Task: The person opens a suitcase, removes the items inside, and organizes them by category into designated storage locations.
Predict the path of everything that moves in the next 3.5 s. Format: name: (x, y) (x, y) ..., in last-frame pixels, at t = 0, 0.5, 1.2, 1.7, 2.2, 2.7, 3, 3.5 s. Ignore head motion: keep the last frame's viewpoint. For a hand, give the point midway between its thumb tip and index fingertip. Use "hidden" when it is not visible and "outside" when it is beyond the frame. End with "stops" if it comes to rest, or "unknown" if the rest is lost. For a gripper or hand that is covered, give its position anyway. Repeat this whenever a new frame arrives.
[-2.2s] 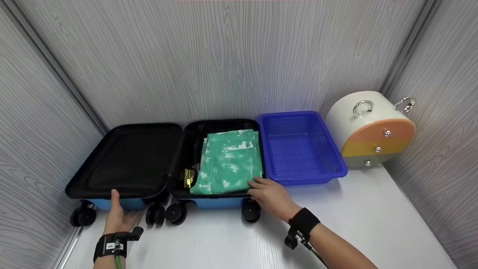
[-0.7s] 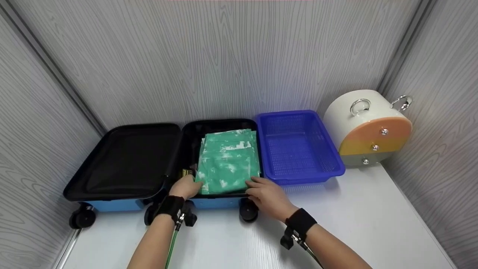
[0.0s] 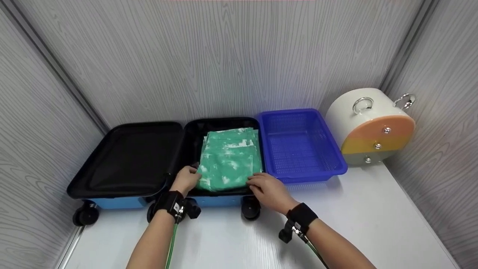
green and white folded garment: (231, 161) (230, 160) (231, 153) (229, 152) (228, 152) (228, 154) (229, 155) (239, 137)
left hand: (196, 168) (202, 167) (197, 154) (194, 152) (193, 158) (197, 157) (199, 152) (213, 138)
right hand: (245, 181) (245, 178) (243, 178) (245, 166) (255, 152) (248, 155) (248, 153) (259, 137)

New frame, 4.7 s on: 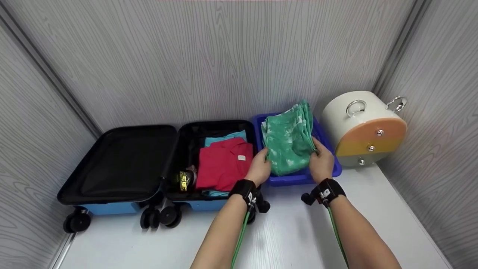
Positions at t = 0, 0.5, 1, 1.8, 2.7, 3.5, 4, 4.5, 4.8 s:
left hand: (264, 149) (267, 153) (267, 155) (247, 151) (201, 160) (200, 176) (202, 170) (204, 166) (201, 162)
right hand: (310, 141) (309, 143) (316, 148) (302, 148) (241, 155) (235, 166) (240, 162) stops

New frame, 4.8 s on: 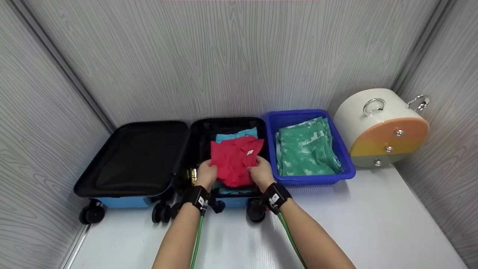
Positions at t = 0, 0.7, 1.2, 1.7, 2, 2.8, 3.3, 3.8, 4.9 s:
red folded shirt: (235, 160) (240, 148) (272, 143) (301, 149) (307, 151) (305, 160) (299, 164) stops
light blue folded shorts: (235, 134) (235, 134) (235, 134) (235, 134) (235, 134) (235, 134) (235, 134) (235, 134) (236, 161)
left hand: (212, 159) (218, 141) (250, 138) (276, 146) (282, 148) (275, 148) (249, 146) (212, 152) (210, 169)
right hand: (247, 159) (254, 142) (283, 135) (310, 137) (317, 139) (324, 148) (313, 159) (295, 142) (245, 162)

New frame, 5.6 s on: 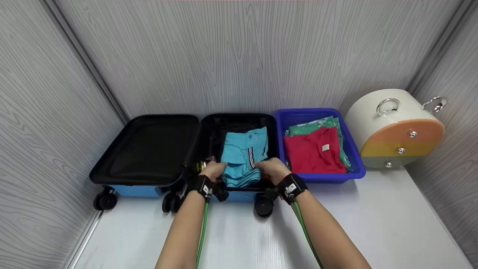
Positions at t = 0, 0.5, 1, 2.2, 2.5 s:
light blue folded shorts: (244, 156) (244, 157) (243, 156) (275, 127) (292, 130)
left hand: (218, 160) (221, 159) (217, 154) (251, 133) (266, 135)
right hand: (256, 163) (253, 164) (259, 156) (294, 133) (311, 135)

